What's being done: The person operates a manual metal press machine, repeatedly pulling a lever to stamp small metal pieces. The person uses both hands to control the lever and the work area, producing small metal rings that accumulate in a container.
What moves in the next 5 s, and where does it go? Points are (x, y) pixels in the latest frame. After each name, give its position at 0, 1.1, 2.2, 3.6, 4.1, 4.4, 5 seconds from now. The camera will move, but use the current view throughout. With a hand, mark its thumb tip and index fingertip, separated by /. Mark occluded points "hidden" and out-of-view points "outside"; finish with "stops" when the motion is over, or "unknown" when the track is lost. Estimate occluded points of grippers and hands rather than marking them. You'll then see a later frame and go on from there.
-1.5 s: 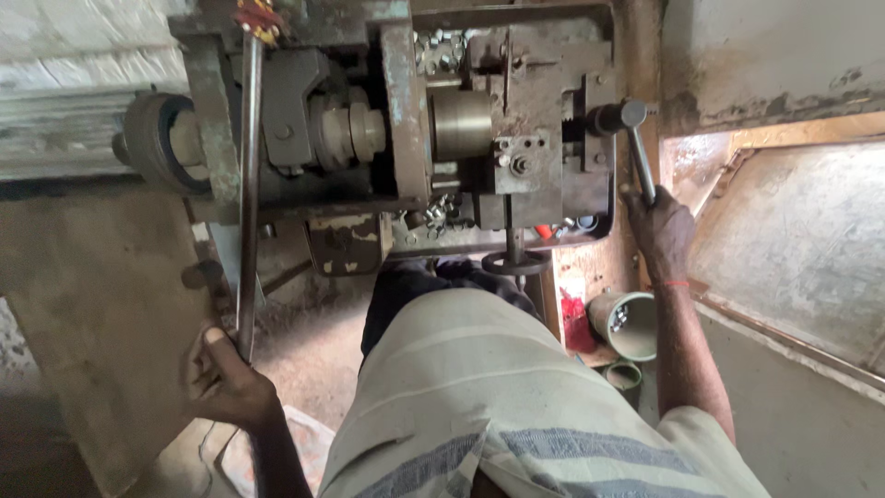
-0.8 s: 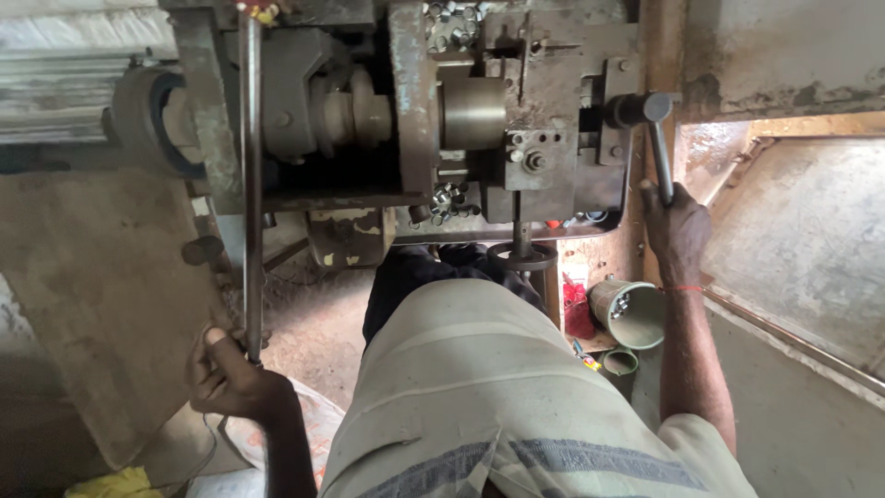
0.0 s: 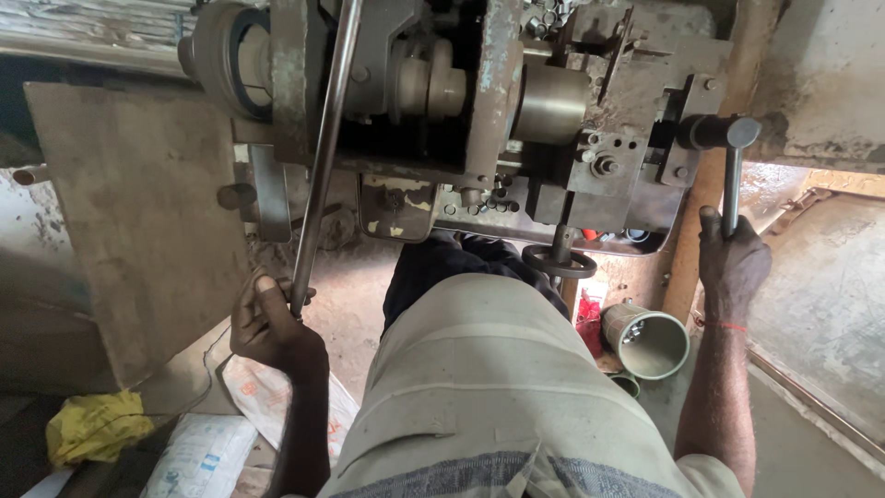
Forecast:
long steel lever with red cloth: (325, 145) (320, 156) (323, 155) (260, 137) (235, 129) (232, 116) (227, 118)
short steel lever with round hub: (730, 210) (723, 216) (726, 220) (728, 253) stops
left hand: (264, 282)/(269, 271) (262, 281)/(271, 273) (265, 286)/(273, 273) (116, 309)/(146, 268) (62, 294)/(76, 267) (55, 280)/(84, 253) (53, 269)/(86, 251)
right hand: (704, 207)/(714, 233) (699, 210)/(714, 239) (701, 213)/(715, 243) (635, 274)/(651, 278) (531, 259)/(538, 261) (509, 256)/(510, 260) (554, 269)/(553, 256)

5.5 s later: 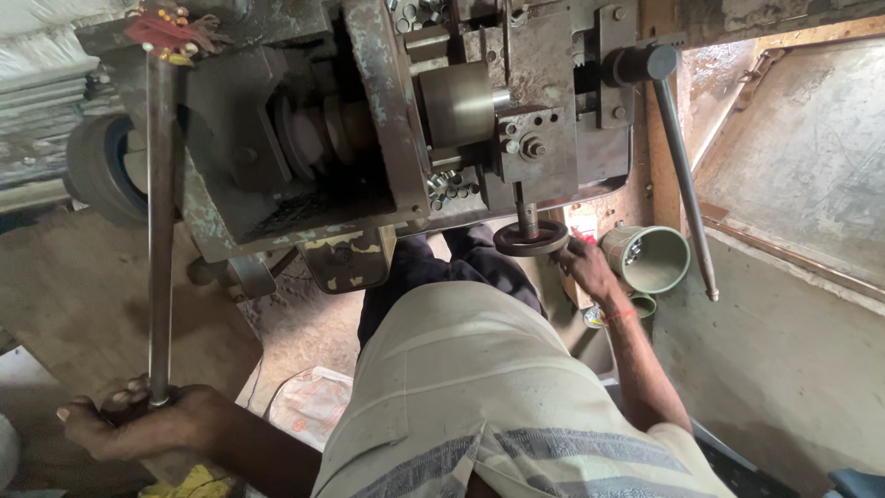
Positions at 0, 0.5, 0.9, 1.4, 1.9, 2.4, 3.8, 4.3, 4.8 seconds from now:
long steel lever with red cloth: (160, 224) (159, 227) (155, 224) (150, 225) (157, 224) (160, 220) (184, 230) (158, 227) (152, 230)
left hand: (67, 425)/(100, 402) (120, 419)/(83, 404) (82, 436)/(80, 398) (62, 429)/(99, 406) (61, 415)/(104, 408) (65, 423)/(86, 404) (160, 393)/(121, 409) (55, 435)/(84, 408) (54, 434)/(82, 405)
right hand: (557, 253)/(550, 248) (505, 267)/(501, 266) (564, 236)/(535, 241) (584, 230)/(545, 245) (591, 222)/(556, 248) (554, 234)/(540, 248) (509, 244)/(503, 233) (545, 252)/(537, 241) (559, 233)/(534, 237)

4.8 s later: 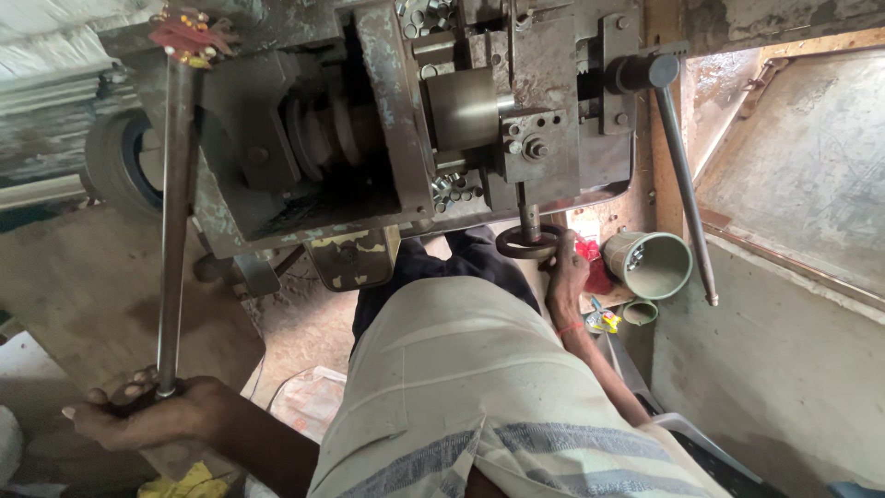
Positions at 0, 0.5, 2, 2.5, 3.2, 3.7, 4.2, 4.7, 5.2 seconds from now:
long steel lever with red cloth: (174, 224) (176, 223) (194, 228) (180, 228) (177, 232) (181, 228) (198, 224) (178, 227) (179, 228)
left hand: (76, 419)/(103, 392) (70, 414)/(112, 397) (154, 391)/(117, 409) (137, 394)/(88, 407) (136, 392)/(96, 410) (115, 406)/(94, 390) (183, 382)/(141, 407) (105, 428)/(80, 399) (97, 434)/(101, 391)
right hand: (571, 235)/(546, 240) (592, 228)/(560, 256) (497, 251)/(496, 247) (536, 244)/(529, 233) (592, 230)/(564, 258) (522, 239)/(522, 234) (533, 244)/(528, 236) (553, 251)/(546, 243) (586, 232)/(555, 247)

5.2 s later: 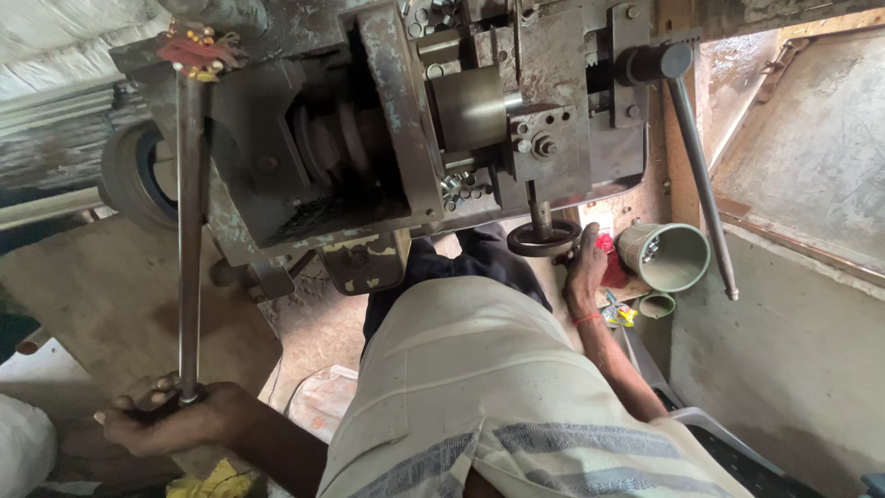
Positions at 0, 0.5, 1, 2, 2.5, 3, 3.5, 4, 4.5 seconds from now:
long steel lever with red cloth: (189, 235) (187, 238) (206, 234) (211, 231) (190, 237) (185, 234) (187, 234) (183, 232) (196, 233)
left hand: (118, 436)/(121, 394) (153, 406)/(115, 410) (174, 395)/(134, 413) (188, 394)/(155, 409) (103, 420)/(134, 402) (152, 400)/(112, 402) (137, 414)/(102, 402) (141, 401)/(111, 398) (173, 393)/(135, 411)
right hand: (594, 228)/(563, 243) (501, 246)/(502, 245) (523, 249)/(508, 238) (517, 243)/(509, 230) (565, 244)/(559, 246) (587, 229)/(557, 229) (597, 224)/(569, 254) (571, 239)/(566, 243) (537, 241)/(536, 230)

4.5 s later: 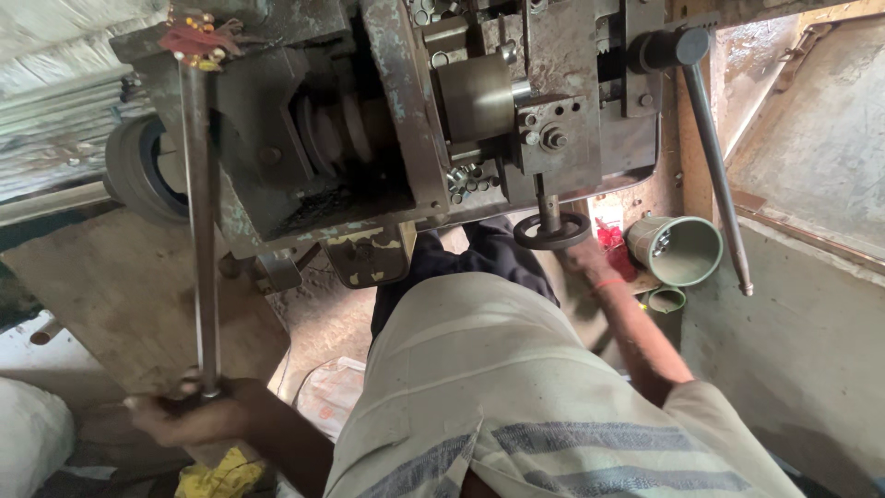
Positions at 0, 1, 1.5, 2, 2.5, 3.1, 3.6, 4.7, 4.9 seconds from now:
left hand: (179, 386)/(142, 403) (115, 415)/(129, 389) (113, 415)/(138, 392) (130, 420)/(144, 393) (113, 415)/(137, 393) (105, 412)/(140, 396) (122, 415)/(137, 388) (102, 417)/(134, 396) (101, 417)/(133, 399)
right hand: (545, 236)/(543, 225) (605, 220)/(574, 245) (514, 244)/(513, 231) (533, 239)/(525, 230) (570, 251)/(563, 228) (604, 222)/(570, 234) (555, 239)/(544, 251) (563, 257)/(551, 250) (517, 253)/(520, 241)

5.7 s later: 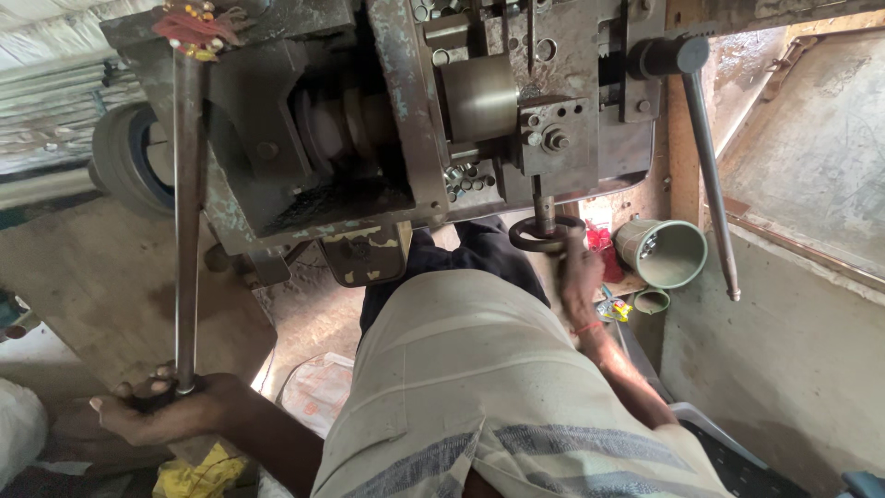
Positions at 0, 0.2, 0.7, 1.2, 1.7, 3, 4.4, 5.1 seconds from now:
long steel lever with red cloth: (187, 221) (185, 221) (201, 222) (186, 223) (186, 222) (200, 222) (191, 226) (205, 218)
left hand: (139, 393)/(106, 393) (161, 379)/(120, 404) (174, 373)/(125, 398) (99, 415)/(118, 391) (145, 383)/(103, 390) (180, 383)/(125, 409) (157, 381)/(115, 403) (153, 375)/(130, 381)
right hand: (575, 233)/(555, 243) (505, 242)/(500, 231) (538, 241)/(531, 229) (565, 243)/(555, 233) (595, 225)/(564, 231) (519, 239)/(516, 232) (510, 245)/(514, 245) (547, 239)/(537, 228)

